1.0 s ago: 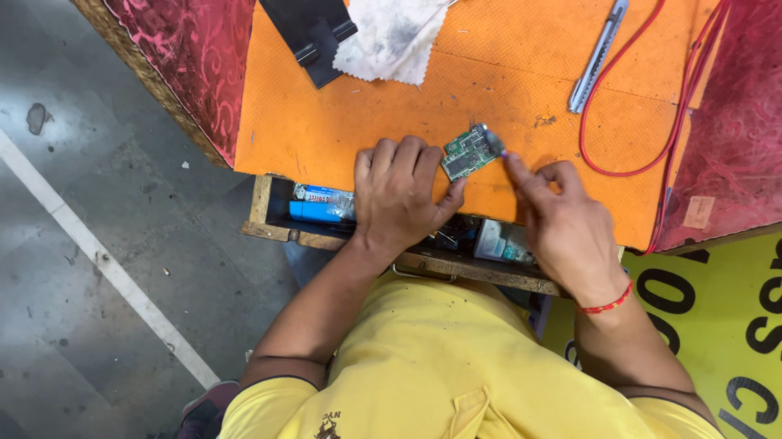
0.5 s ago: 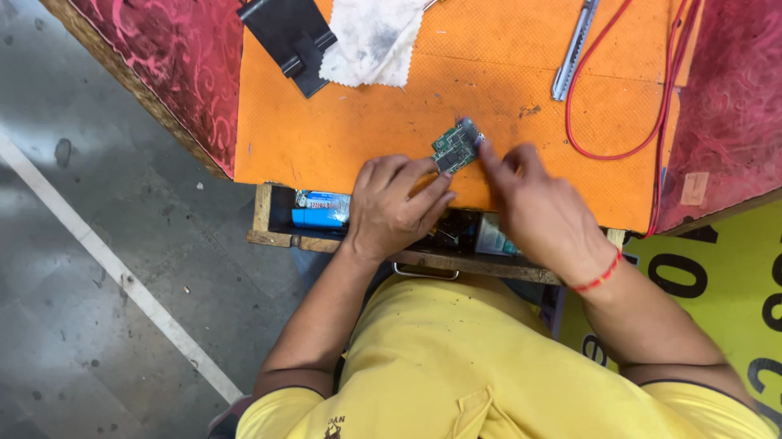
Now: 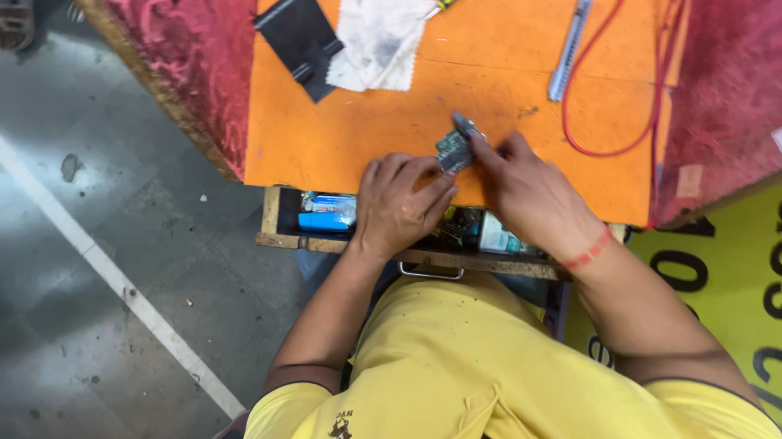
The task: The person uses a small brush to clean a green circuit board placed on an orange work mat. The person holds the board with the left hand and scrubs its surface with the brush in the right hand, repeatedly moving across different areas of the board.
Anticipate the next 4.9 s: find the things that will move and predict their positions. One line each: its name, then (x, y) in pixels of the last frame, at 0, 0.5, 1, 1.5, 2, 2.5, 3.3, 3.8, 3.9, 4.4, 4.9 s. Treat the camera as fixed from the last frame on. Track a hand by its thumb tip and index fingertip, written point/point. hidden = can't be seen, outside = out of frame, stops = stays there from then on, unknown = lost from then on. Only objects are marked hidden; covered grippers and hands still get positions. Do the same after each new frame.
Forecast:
small cleaning brush: (468, 129) (488, 148) (465, 170) (470, 174) (482, 158) (479, 148) (457, 176) (455, 175) (475, 143) (480, 136) (481, 133)
left hand: (452, 194)/(450, 183) (452, 189)/(448, 184) (450, 182)/(430, 156) (446, 186)/(431, 157) (443, 188)/(431, 158) (442, 187)/(428, 156) stops
right hand: (493, 191)/(474, 150) (512, 205)/(500, 150) (497, 209)/(474, 160) (500, 214)/(479, 166) (508, 201)/(482, 162) (506, 214)/(487, 166) (507, 215)/(478, 171) (504, 207)/(470, 167) (506, 211)/(484, 164) (509, 200)/(487, 156) (503, 210)/(487, 151)

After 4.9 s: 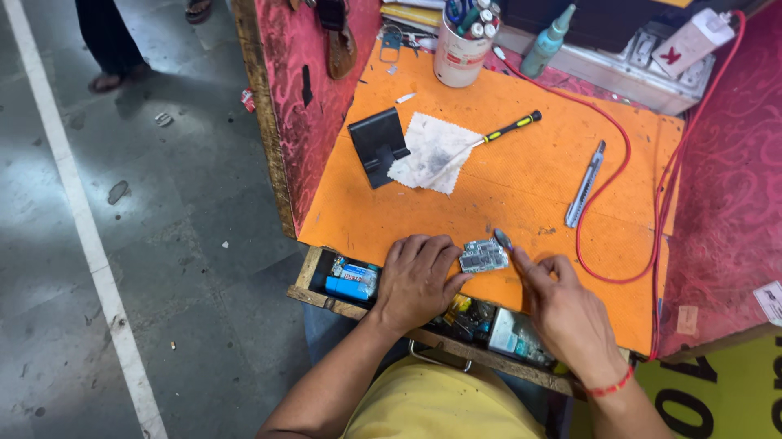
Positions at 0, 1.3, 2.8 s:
small cleaning brush: (506, 244) (493, 272) (478, 266)
right hand: (518, 312)/(509, 259) (518, 301)/(498, 264) (519, 297)/(493, 264)

